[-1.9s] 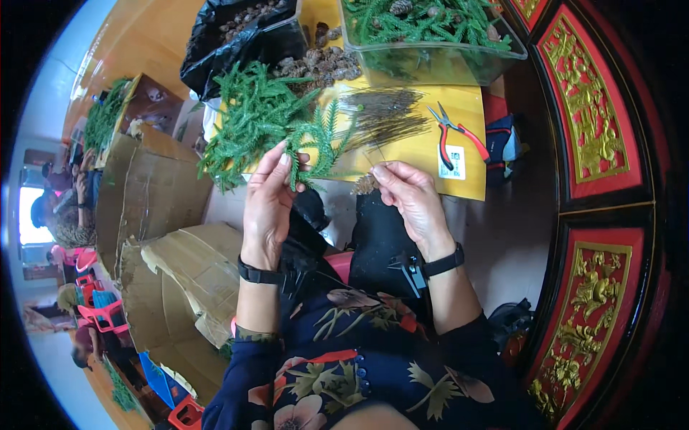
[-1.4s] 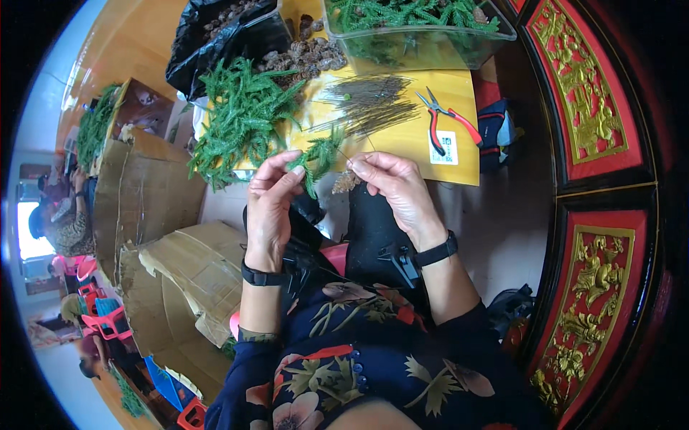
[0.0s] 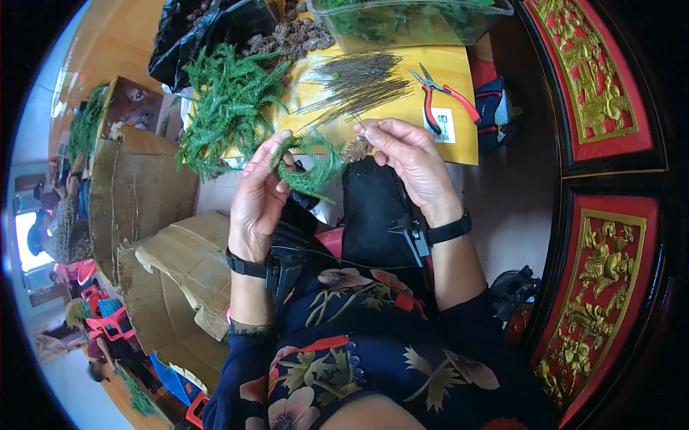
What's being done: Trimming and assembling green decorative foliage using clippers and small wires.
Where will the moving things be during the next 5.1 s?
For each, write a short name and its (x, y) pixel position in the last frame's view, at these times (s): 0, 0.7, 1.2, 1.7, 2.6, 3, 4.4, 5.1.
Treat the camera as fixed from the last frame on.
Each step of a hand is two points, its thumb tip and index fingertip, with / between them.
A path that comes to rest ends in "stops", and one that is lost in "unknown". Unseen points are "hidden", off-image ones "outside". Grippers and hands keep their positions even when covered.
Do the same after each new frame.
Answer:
green artificial pine sprig: (307, 170) (313, 157) (327, 124) (310, 136) (320, 141) (319, 149) (309, 141) (284, 134)
small pine cone on a wire: (356, 149) (339, 183) (344, 161) (339, 164) (343, 162) (345, 161) (346, 159) (339, 164)
left hand: (269, 151)/(281, 134) (275, 136)/(285, 131) (292, 149)/(298, 143) (286, 151)/(285, 142) (291, 152)/(298, 143) (282, 148)/(298, 139) (276, 157)/(284, 144) (257, 156)/(274, 139)
right hand: (370, 132)/(359, 130) (341, 166)/(334, 169) (356, 142)/(345, 143) (350, 146)/(340, 145) unknown

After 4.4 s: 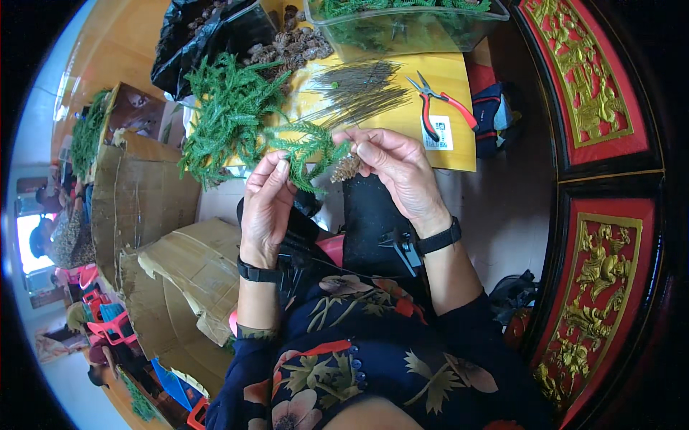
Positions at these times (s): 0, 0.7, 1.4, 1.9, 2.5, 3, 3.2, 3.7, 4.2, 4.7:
green artificial pine sprig: (310, 150) (286, 143) (301, 163) (304, 169) (311, 171) (306, 161) (305, 160) (316, 166) (312, 173) (307, 167)
small pine cone on a wire: (346, 168) (339, 172) (332, 188) (334, 188) (336, 191) (344, 175) (345, 174) (339, 180) stops
left hand: (278, 165)/(286, 153) (259, 165)/(275, 148) (269, 165)/(285, 146) (271, 169)/(260, 146) (301, 172)/(293, 154) (282, 166)/(275, 156) (277, 165)/(272, 155) (289, 166)/(287, 156) (282, 164)/(287, 156) (274, 162)/(280, 153)
right hand: (361, 145)/(344, 139) (353, 149)/(341, 151) (338, 176)/(335, 174) (337, 177)/(335, 173) (339, 176)/(337, 172) (349, 159)/(348, 159) (350, 157)/(348, 158) (343, 164)/(338, 165) stops

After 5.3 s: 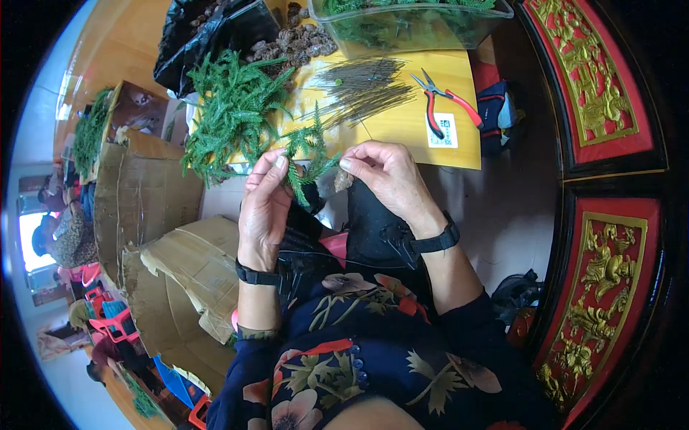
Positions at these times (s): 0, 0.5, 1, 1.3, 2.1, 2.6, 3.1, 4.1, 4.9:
green artificial pine sprig: (310, 157) (308, 154) (314, 150) (313, 153) (311, 153) (318, 151) (319, 164) (332, 158) (320, 147)
small pine cone on a wire: (343, 180) (344, 178) (344, 178) (345, 178) (345, 176) (340, 185) (341, 200) hidden hidden
left hand: (280, 161)/(285, 149) (278, 158)/(280, 147) (283, 161)/(289, 155) (274, 157)/(287, 149) (296, 167)/(292, 154) (292, 168)/(298, 153) (298, 162)/(298, 147) (317, 164)/(321, 153) (294, 158)/(303, 151)
right hand: (345, 163)/(345, 162) (346, 163)/(344, 163) (347, 162)/(345, 162) (347, 161)/(347, 160) (348, 159)/(345, 159) (342, 169)/(342, 169) (339, 185)/(344, 183) (347, 160)/(352, 158) (342, 169)/(340, 159)

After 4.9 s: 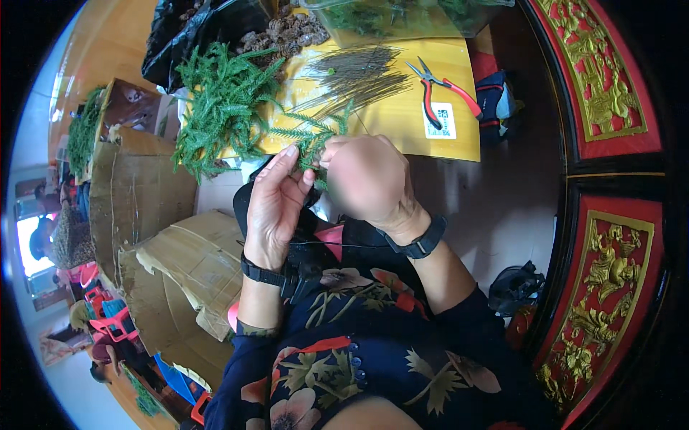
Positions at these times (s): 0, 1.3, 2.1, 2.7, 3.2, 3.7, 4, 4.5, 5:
green artificial pine sprig: (312, 140) (301, 132) (204, 182) (201, 202) (227, 225) (193, 275) (173, 288) (210, 288) (269, 300)
small pine cone on a wire: hidden (314, 163) (219, 199) (215, 222) (245, 251) (237, 271) (233, 284) (227, 305) (265, 306)
left hand: (285, 152)/(295, 145) (302, 159)/(295, 150) (204, 201)/(208, 201) (199, 221)/(203, 219) (225, 244)/(225, 235) (201, 287)/(203, 279) (184, 302)/(189, 293) (210, 299)/(218, 292) (241, 295)/(252, 291)

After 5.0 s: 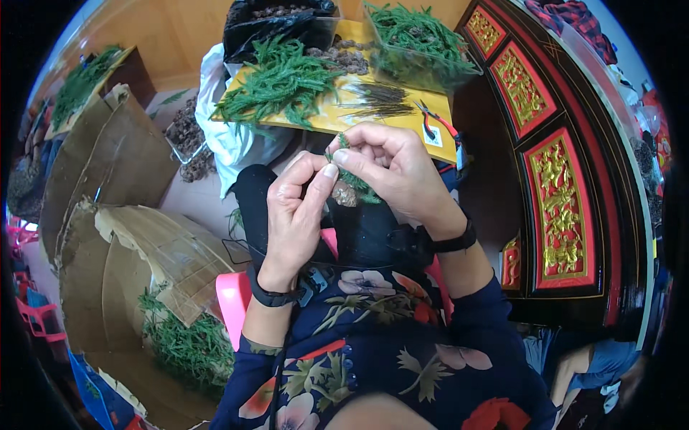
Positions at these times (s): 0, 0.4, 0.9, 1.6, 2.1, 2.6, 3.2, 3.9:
green artificial pine sprig: (356, 181) (366, 190) (369, 204) (368, 210) (361, 219) (350, 189) (346, 177) (336, 180)
small pine cone on a wire: (344, 193) (349, 202) (349, 210) (347, 211) (342, 216) (347, 200) (338, 195) (328, 191)
red-handled pliers: (433, 119) (433, 119) (433, 119) (433, 119) (433, 119) (433, 119) (429, 114) (358, 126)
left hand: (333, 171)/(336, 177) (340, 175)/(344, 186) (349, 181)/(352, 193) (345, 180)/(349, 195) (347, 185)/(348, 198) (344, 176)/(341, 178) (331, 169)/(332, 174) (322, 166)/(321, 170)
right hand: (342, 158)/(338, 150) (353, 164)/(350, 153) (358, 170)/(357, 161) (354, 173)/(352, 164) (357, 177)/(350, 167) (353, 165)/(357, 162) (417, 130)/(437, 124) (340, 153)/(351, 134)

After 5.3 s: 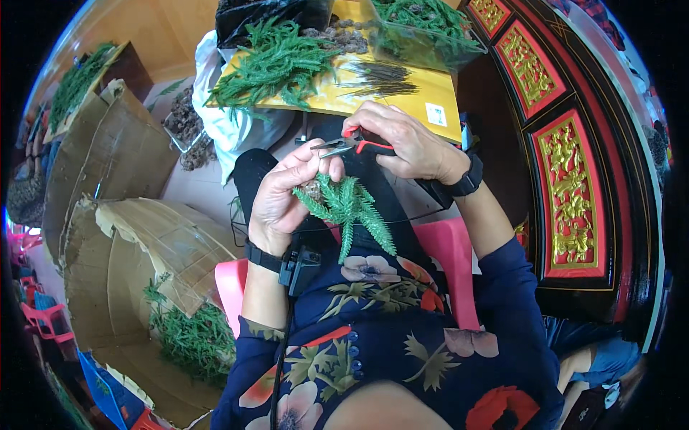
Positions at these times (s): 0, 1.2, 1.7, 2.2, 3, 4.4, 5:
green artificial pine sprig: (344, 206) (332, 192) (322, 176) (326, 197) (318, 197) (334, 172) (334, 177)
small pine cone on a wire: (311, 190) (302, 177) (295, 177) (292, 180) (298, 176) (324, 166) (316, 170)
red-handled pliers: (351, 144) (362, 141) (353, 130) (335, 130) (363, 130) (363, 149) (364, 145)
left hand: (313, 159)/(321, 162) (311, 149)/(318, 157) (298, 139)/(303, 140) (299, 152)/(306, 154) (304, 145)/(321, 143) (322, 140)/(323, 133) (318, 143)/(325, 138)
right hand: (377, 151)/(354, 130) (381, 153)/(373, 139) (378, 142)/(365, 119) (362, 139)/(340, 112) (376, 139)/(371, 125) (368, 165)/(374, 155) (367, 157)/(369, 139)

